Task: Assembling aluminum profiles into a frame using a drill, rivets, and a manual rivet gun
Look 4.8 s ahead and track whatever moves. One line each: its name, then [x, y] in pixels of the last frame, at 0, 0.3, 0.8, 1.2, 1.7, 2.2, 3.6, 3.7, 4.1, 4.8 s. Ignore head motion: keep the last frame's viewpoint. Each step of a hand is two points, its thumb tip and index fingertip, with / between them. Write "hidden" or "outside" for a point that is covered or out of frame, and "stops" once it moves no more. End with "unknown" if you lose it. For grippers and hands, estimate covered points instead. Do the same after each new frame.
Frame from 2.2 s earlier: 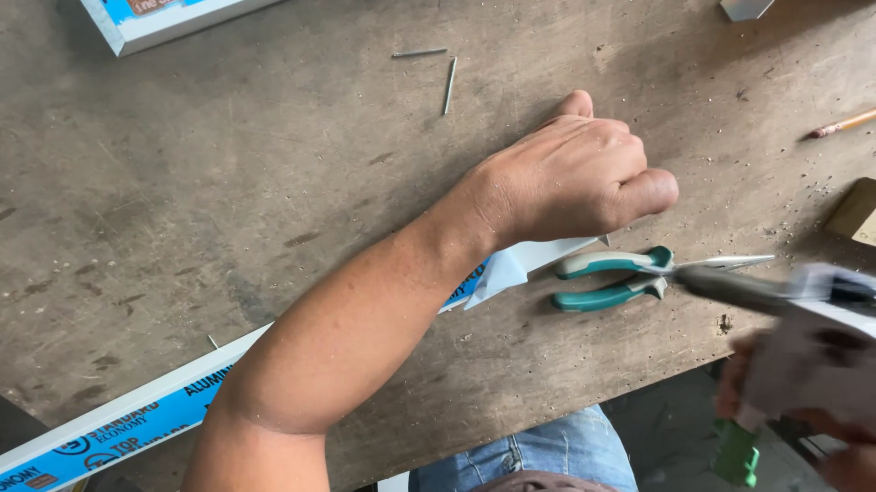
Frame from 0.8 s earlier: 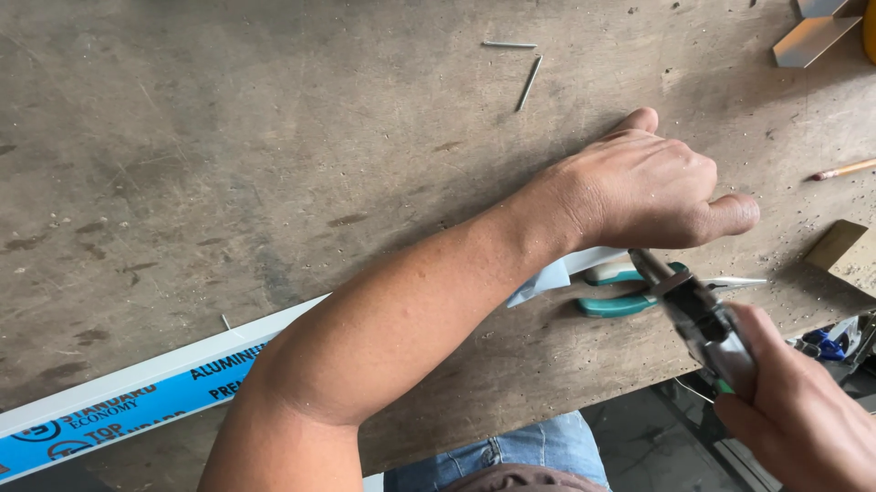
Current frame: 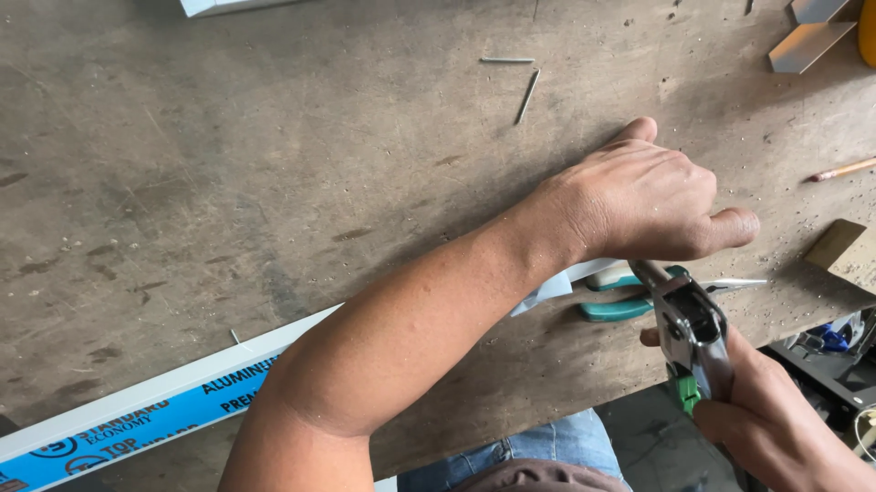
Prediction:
left hand: [748, 218]/[659, 249] [750, 224]/[661, 254] [763, 228]/[681, 249] [762, 233]/[683, 250] [759, 230]/[678, 251] [756, 231]/[674, 252] [761, 235]/[686, 249] [760, 234]/[686, 250] [745, 233]/[671, 259] [751, 230]/[686, 242]
right hand: [705, 418]/[649, 350] [652, 367]/[681, 378] [687, 406]/[669, 367] [649, 346]/[725, 391] [674, 377]/[697, 363] [679, 387]/[728, 369] [642, 349]/[705, 390] [645, 341]/[698, 382] [657, 381]/[694, 392] [685, 399]/[667, 335]

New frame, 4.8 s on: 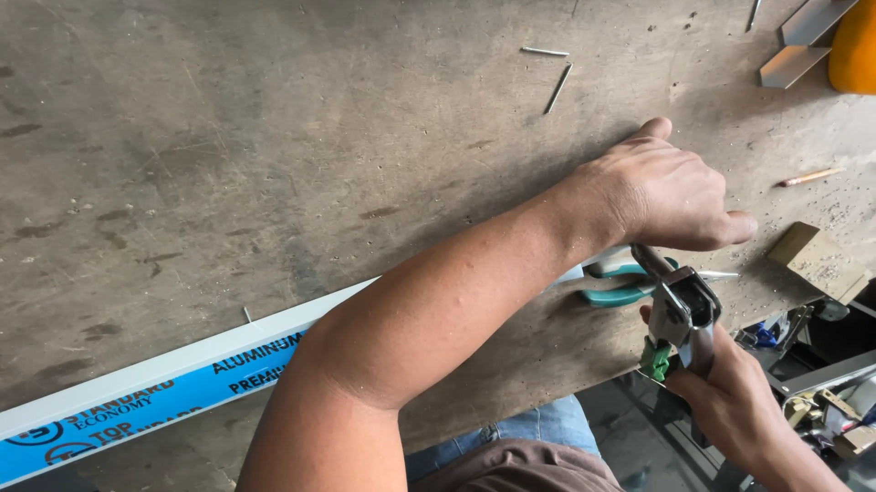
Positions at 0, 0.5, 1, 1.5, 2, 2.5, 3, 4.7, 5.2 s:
manual rivet gun with green handle: [687, 338] [691, 335] [696, 332] [697, 327] [833, 362] [782, 359] [748, 360] [806, 283] [870, 282]
aluminum profile with blue film peeled at both ends: [250, 359] [251, 361] [251, 360] [251, 359] [253, 356] [254, 357] [260, 352] stops
teal-handled needle-nose pliers: [646, 282] [646, 282] [646, 282] [646, 282] [646, 282] [646, 282] [646, 282] [646, 282] [672, 241]
left hand: [751, 219]/[683, 232] [750, 221]/[685, 233] [751, 221]/[683, 237] [756, 218]/[680, 233] [745, 210]/[667, 228] [768, 234]/[695, 235] [783, 208]/[715, 226] [700, 326]/[722, 252] [767, 327]/[781, 257]
right hand: [671, 378]/[654, 320] [637, 334]/[694, 363] [642, 328]/[687, 361] [647, 324]/[700, 360] [774, 350]/[753, 390] [734, 351]/[721, 392] [705, 351]/[694, 393] unknown

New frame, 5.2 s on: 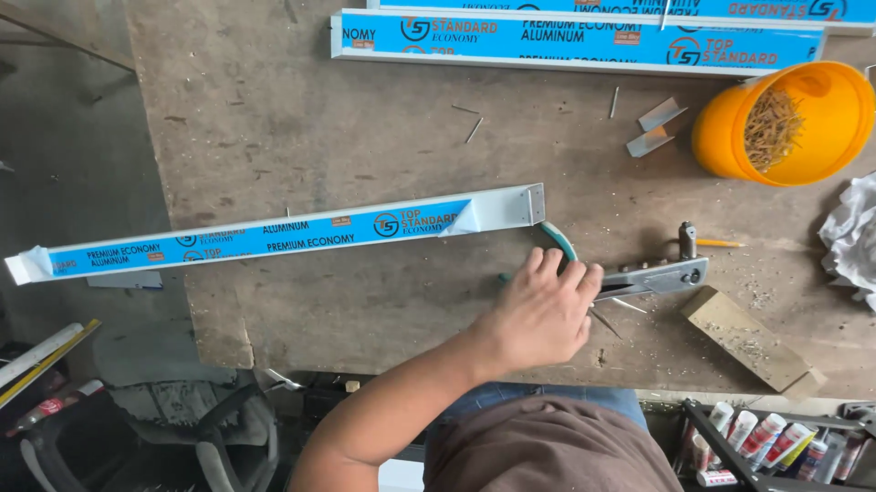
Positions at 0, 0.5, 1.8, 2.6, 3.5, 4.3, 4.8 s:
manual rivet gun with green handle: [627, 283] [599, 268] [464, 409] [568, 458] [624, 486] outside outside
teal-handled needle-nose pliers: [568, 268] [558, 298] stops
small blind rivet: hidden hidden hidden [841, 288] [793, 345] [750, 383] [751, 381]
left hand: [583, 321]/[595, 267] [523, 164]/[528, 171] [437, 438]/[430, 441] [513, 487]/[489, 474] outside/[520, 482] outside outside

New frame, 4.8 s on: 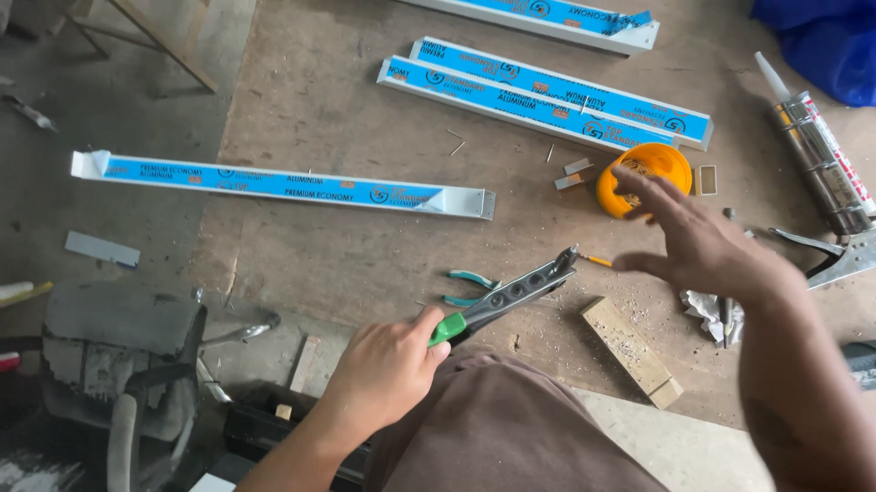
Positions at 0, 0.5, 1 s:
manual rivet gun with green handle: [495, 302] [599, 298] [583, 238]
small blind rivet: [575, 250] [689, 203] [580, 160]
left hand: [440, 347]/[430, 334] [524, 345]/[509, 325] [460, 170]/[459, 181]
right hand: [617, 270]/[614, 171] [631, 349]/[600, 269] [550, 232]/[576, 215]

